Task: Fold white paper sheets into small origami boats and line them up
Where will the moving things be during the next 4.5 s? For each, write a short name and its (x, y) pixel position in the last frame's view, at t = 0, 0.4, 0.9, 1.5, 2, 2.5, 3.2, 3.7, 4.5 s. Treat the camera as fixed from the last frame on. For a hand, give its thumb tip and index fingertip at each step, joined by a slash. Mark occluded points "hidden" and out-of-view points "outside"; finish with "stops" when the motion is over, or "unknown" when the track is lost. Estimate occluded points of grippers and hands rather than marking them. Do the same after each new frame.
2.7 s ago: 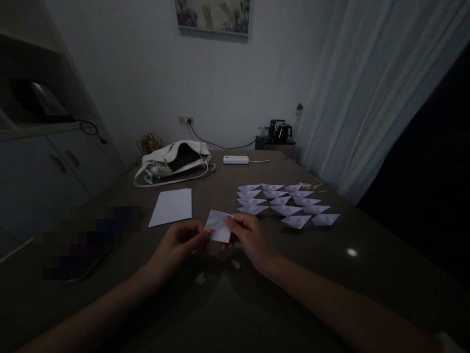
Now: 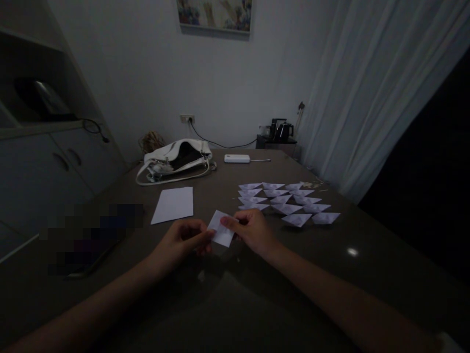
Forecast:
folded white paper: (221, 228) (216, 220) (218, 230) (221, 246) (219, 247) (220, 247) (220, 246) (220, 246) (233, 232)
left hand: (218, 232)/(210, 245) (214, 225)/(204, 239) (219, 234)/(215, 244) (214, 247)/(216, 245) (211, 248)/(214, 246) (213, 247)/(216, 245) (214, 248)/(211, 248) (216, 247)/(217, 234) (238, 229)/(229, 232)
right hand: (219, 219)/(231, 234) (234, 201)/(236, 220) (217, 229)/(225, 245) (226, 237)/(226, 237) (227, 252)/(230, 245) (224, 250)/(231, 243) (234, 230)/(232, 233) (229, 229)/(232, 231) (237, 232)/(234, 217)

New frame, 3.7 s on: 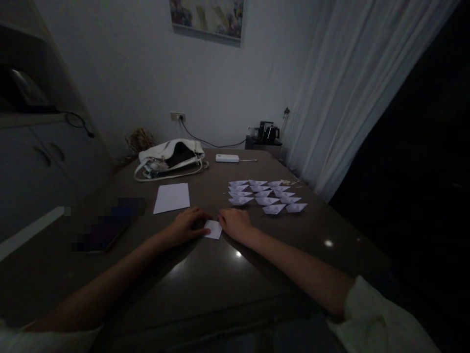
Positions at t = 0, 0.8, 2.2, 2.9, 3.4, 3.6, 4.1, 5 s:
folded white paper: (213, 229) (223, 217) (218, 211) (219, 212) (218, 210) (220, 211) (217, 218) (219, 216)
left hand: (210, 230)/(211, 220) (228, 214)/(221, 217) (213, 209)/(210, 208) (213, 211)/(209, 212) (214, 209)/(216, 211) (215, 210)/(217, 207) (217, 212)/(218, 207) (219, 216)/(217, 206)
right hand: (220, 216)/(222, 218) (227, 217)/(225, 206) (224, 212)/(228, 210) (224, 210)/(226, 213) (224, 210)/(221, 208) (224, 209)/(228, 210) (222, 214)/(226, 215) (223, 210)/(225, 210)

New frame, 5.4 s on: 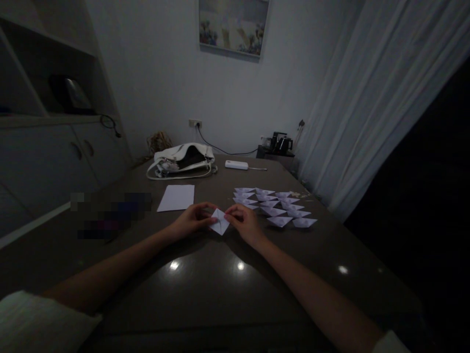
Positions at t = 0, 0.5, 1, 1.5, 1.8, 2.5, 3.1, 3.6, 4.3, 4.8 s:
left hand: (220, 221)/(220, 211) (220, 221)/(221, 211) (220, 218)/(215, 227) (221, 223)/(219, 227) (220, 224)/(220, 226) (221, 221)/(220, 224) (221, 225)/(216, 233) (220, 218)/(209, 230) (219, 214)/(211, 227) (222, 224)/(218, 229)
right hand: (224, 216)/(226, 215) (225, 215)/(227, 215) (227, 213)/(228, 214) (224, 216)/(227, 214) (221, 218)/(225, 214) (224, 216)/(226, 224) (220, 222)/(223, 231) (222, 217)/(227, 229) (227, 211)/(230, 224) (219, 225)/(223, 233)

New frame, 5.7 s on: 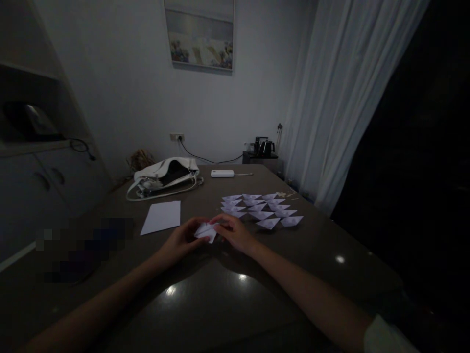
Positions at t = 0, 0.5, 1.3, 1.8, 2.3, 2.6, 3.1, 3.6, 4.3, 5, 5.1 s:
left hand: (209, 238)/(210, 223) (209, 241)/(212, 223) (208, 236)/(215, 232) (209, 237)/(211, 244) (208, 233)/(213, 237) (207, 233)/(211, 237) (204, 227)/(208, 228) (204, 229)/(204, 232) (205, 229)/(207, 232) (208, 231)/(210, 234) (208, 231)/(210, 235)
right hand: (213, 227)/(211, 224) (211, 230)/(206, 224) (211, 230)/(211, 226) (212, 226)/(211, 228) (209, 231)/(212, 227) (211, 229)/(215, 230) (211, 230)/(212, 230) (206, 238)/(210, 234) (208, 238)/(214, 232) (210, 234)/(216, 231) (210, 234)/(216, 231)

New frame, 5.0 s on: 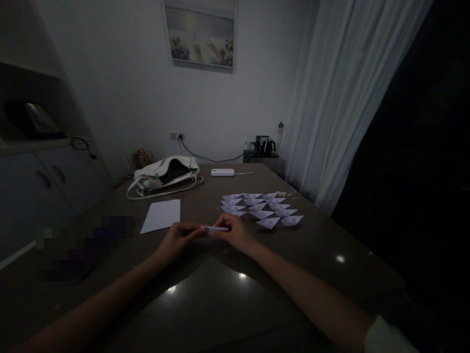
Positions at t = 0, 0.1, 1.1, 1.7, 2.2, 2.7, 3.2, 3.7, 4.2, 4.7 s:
folded white paper: (214, 229) (214, 230) (214, 223) (213, 224) (209, 229) (204, 234) (200, 243) (200, 249) (202, 242) (204, 232)
left hand: (208, 231)/(210, 233) (208, 230)/(210, 234) (207, 232)/(209, 234) (208, 236)/(210, 235) (211, 233)/(208, 242) (210, 231)/(208, 244) (207, 229)/(199, 252) (206, 228)/(198, 244) (205, 224)/(198, 244) (209, 232)/(202, 247)
right hand: (210, 233)/(216, 230) (210, 233)/(216, 230) (212, 228)/(214, 222) (212, 230)/(213, 221) (209, 232)/(208, 228) (208, 231)/(212, 239) (204, 242)/(210, 247) (204, 247)/(208, 251) (207, 237)/(211, 244) (210, 228)/(212, 237)

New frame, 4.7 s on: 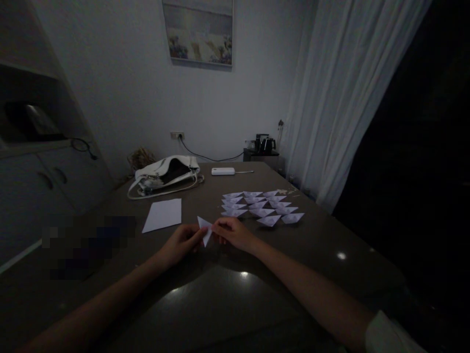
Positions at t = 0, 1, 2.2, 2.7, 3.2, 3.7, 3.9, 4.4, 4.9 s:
folded white paper: (205, 230) (212, 218) (209, 230) (210, 230) (208, 230) (209, 234) (208, 230) stops
left hand: (211, 230)/(203, 245) (212, 234)/(209, 248) (212, 235)/(215, 224) (212, 237)/(214, 225) (207, 228)/(211, 222) (208, 228)/(208, 226) (210, 230)/(207, 222) (211, 229)/(208, 223) (207, 224)/(203, 231)
right hand: (211, 226)/(213, 236) (217, 218)/(220, 226) (212, 226)/(215, 223) (209, 231)/(213, 227) (214, 225)/(207, 222) (215, 230)/(208, 230) (215, 229)/(209, 223) (209, 236)/(213, 242) (207, 237)/(214, 242)

